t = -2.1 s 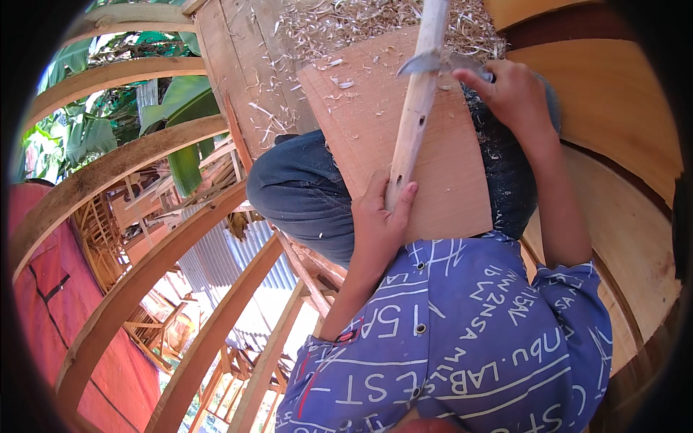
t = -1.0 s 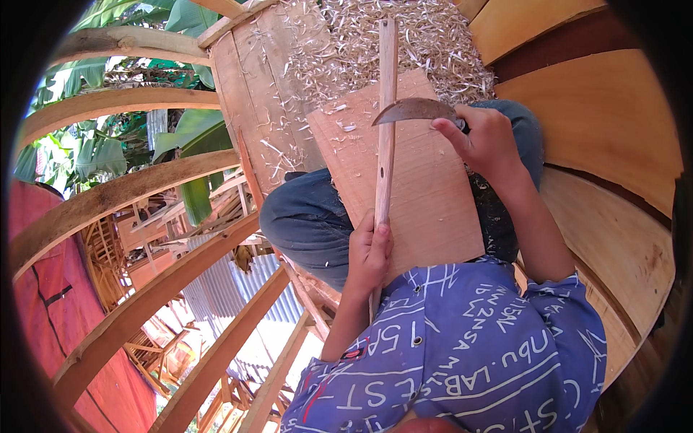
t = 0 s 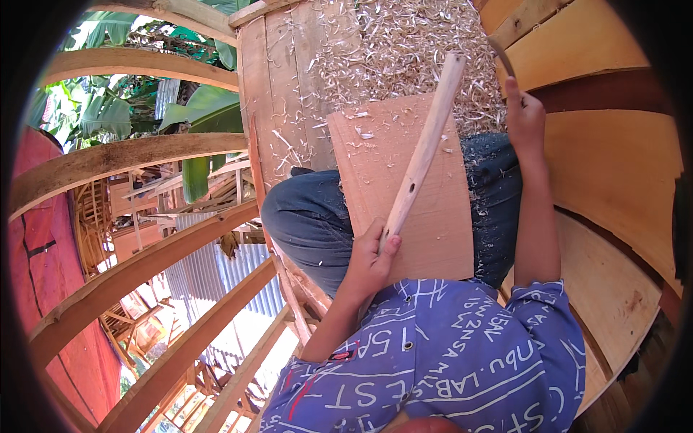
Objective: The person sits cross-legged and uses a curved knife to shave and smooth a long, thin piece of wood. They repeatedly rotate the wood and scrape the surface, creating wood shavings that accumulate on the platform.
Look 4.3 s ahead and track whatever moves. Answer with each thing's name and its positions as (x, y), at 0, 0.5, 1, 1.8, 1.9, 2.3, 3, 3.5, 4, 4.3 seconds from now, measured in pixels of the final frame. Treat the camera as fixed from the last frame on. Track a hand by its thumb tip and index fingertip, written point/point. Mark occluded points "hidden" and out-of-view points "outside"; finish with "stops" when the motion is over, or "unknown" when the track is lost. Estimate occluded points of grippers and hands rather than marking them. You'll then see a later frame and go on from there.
long thin wooden stick: (409, 193) (364, 150) (417, 149) (470, 166) (470, 171) (471, 172) (497, 112) (412, 83) (425, 71) (423, 87)
curved knife: (505, 63) (447, 98) (461, 80) (525, 89) (537, 91) (539, 92) (524, 88) (492, 103) (439, 153) (439, 155)
left hand: (400, 236)/(395, 239) (346, 147)/(381, 173) (397, 138)/(425, 172) (469, 169)/(464, 167) (444, 207)/(437, 185) (432, 263)/(429, 257) (482, 219)/(477, 201) (430, 201)/(417, 208) (427, 186)/(421, 177) (430, 198)/(427, 183)
right hand: (501, 80)/(510, 109) (458, 109)/(480, 119) (470, 94)/(485, 115) (487, 116)/(473, 107) (497, 111)/(484, 105) (504, 103)/(485, 97) (490, 122)/(471, 113) (482, 123)/(472, 140) (431, 170)/(458, 153) (432, 171)/(464, 152)

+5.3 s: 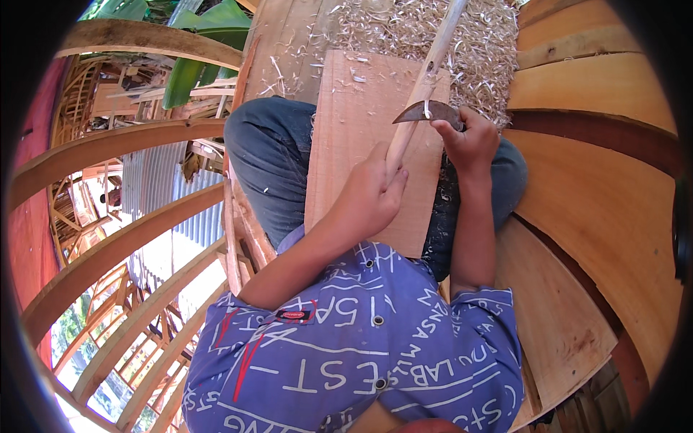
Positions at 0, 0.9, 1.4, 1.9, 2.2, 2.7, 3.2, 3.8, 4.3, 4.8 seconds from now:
long thin wooden stick: (434, 61) (439, 41) (437, 63) (380, 59) (388, 28) (429, 50) (421, 61) (348, 38) (455, 46) (482, 47)
curved knife: (433, 110) (423, 113) (431, 117) (492, 85) (418, 109) (423, 119) (426, 119) (519, 74) (464, 87) (501, 81)
left hand: (403, 174)/(397, 172) (416, 134)/(397, 121) (410, 162)/(392, 147) (372, 166)/(359, 162) (382, 130)/(359, 120) (406, 153)/(383, 132) (404, 165)/(379, 146) (357, 145)/(344, 142) (435, 144)/(446, 156) (500, 392)/(547, 382)
right hand: (425, 117)/(459, 128) (416, 124)/(443, 128) (419, 128)/(457, 131) (478, 91)/(482, 119) (412, 118)/(435, 128) (409, 130)/(446, 131) (412, 129)/(453, 129) (509, 85)/(495, 112) (435, 111)/(425, 98) (454, 112)/(448, 94)

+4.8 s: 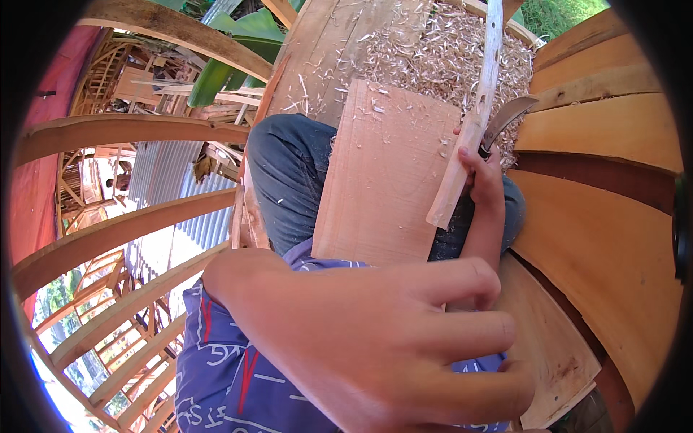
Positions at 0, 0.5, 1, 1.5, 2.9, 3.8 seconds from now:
long thin wooden stick: (487, 87) (466, 99) (423, 109) (352, 198) (358, 195) (374, 225)
curved knife: (502, 119) (494, 118) (459, 119) (414, 175) (398, 189) (527, 138)
left hand: (480, 395)/(525, 382) outside outside (333, 195)/(335, 172) (349, 214)/(343, 216) (363, 239)/(353, 240)
right hand: (457, 148)/(452, 130) (459, 159)/(453, 137) (442, 175)/(428, 152) (419, 230)/(398, 217) (399, 202)/(420, 215) (513, 147)/(513, 181)

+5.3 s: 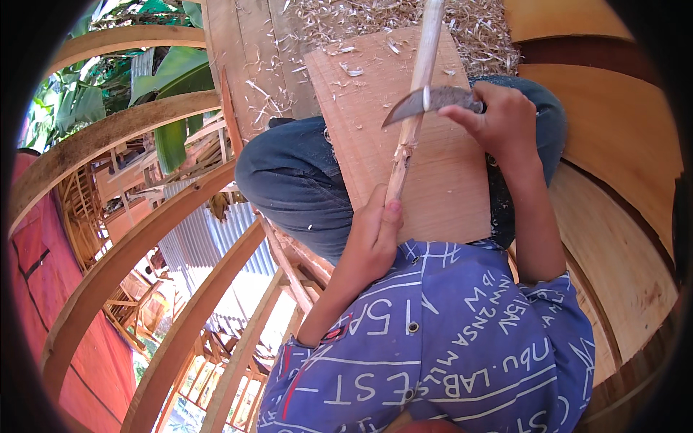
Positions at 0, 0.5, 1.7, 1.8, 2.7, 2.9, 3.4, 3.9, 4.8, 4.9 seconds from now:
long thin wooden stick: (402, 162) (389, 168) (386, 179) (388, 179) (364, 198) (347, 174) (359, 192) (376, 190) (362, 191) (391, 206)
curved knife: (435, 100) (411, 130) (413, 139) (414, 139) (449, 99) (456, 91) (409, 152) (442, 107) (409, 120) (487, 11)
left hand: (395, 198)/(401, 213) (373, 192)/(388, 219) (366, 202)/(388, 229) (367, 203)/(388, 230) (349, 223)/(376, 242) (341, 204)/(358, 213) (373, 217)/(363, 212) (384, 219)/(368, 215) (372, 223)/(361, 221) (394, 237)/(381, 233)
right hand: (442, 103)/(488, 102) (415, 149)/(458, 139) (414, 162)/(466, 147) (415, 162)/(467, 145) (549, 32)/(555, 72) (466, 106)/(487, 127) (412, 171)/(460, 158) (438, 125)/(497, 114) (421, 119)/(464, 122) (490, 43)/(509, 76)

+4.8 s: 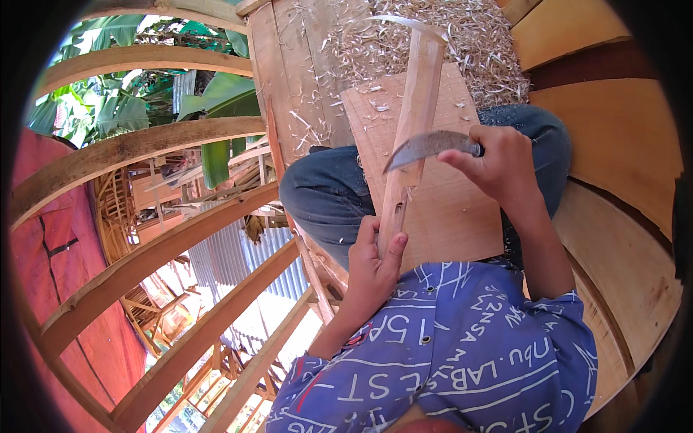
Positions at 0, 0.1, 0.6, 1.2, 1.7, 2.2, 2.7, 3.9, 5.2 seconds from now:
long thin wooden stick: (395, 206) (421, 220) (394, 203) (414, 208) (351, 195) (382, 197) (394, 190) (337, 177) (354, 183)
curved knife: (435, 143) (494, 42) (433, 163) (477, 72) (445, 100) (419, 153) (436, 82) (502, 4) (482, 54)
left hand: (403, 233)/(393, 233) (423, 247)/(411, 244) (395, 229)/(396, 232) (415, 233)/(410, 235) (356, 215)/(366, 223) (385, 219)/(390, 219) (394, 219)/(399, 223) (352, 208)/(355, 215) (368, 214)/(372, 210)
right hand: (445, 140)/(483, 144) (498, 70)/(520, 100) (445, 169)/(482, 167) (473, 92)/(513, 96) (452, 113)/(486, 131) (416, 171)/(462, 147) (426, 103)/(473, 100) (485, 14)/(510, 53) (486, 72)/(498, 82)

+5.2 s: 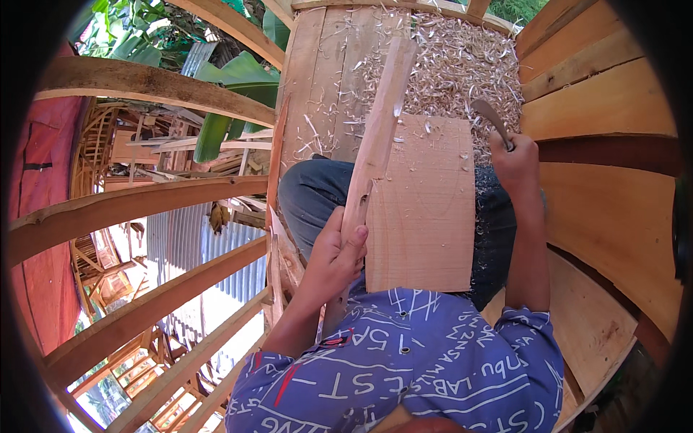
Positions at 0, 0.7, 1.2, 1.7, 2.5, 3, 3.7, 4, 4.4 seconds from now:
long thin wooden stick: (360, 195) (387, 190) (382, 199) (388, 196) (383, 192) (354, 183) (384, 200) (427, 242) (368, 192)
curved knife: (495, 119) (443, 91) (499, 119) (433, 156) (448, 69) (483, 100) (428, 149) (519, 70) (427, 173)
left hand: (366, 226)/(367, 224) (393, 224)/(388, 223) (382, 225)/(385, 231) (394, 229)/(390, 225) (388, 220)/(389, 223) (357, 209)/(359, 224) (390, 228)/(389, 220) (418, 256)/(415, 256) (366, 219)/(362, 241)
right hand: (494, 135)/(500, 146) (466, 100)/(471, 102) (488, 134)/(494, 148) (457, 160)/(462, 158) (463, 79)/(474, 81) (465, 115)/(476, 134) (449, 156)/(454, 153) (510, 95)/(514, 107) (443, 173)/(451, 179)

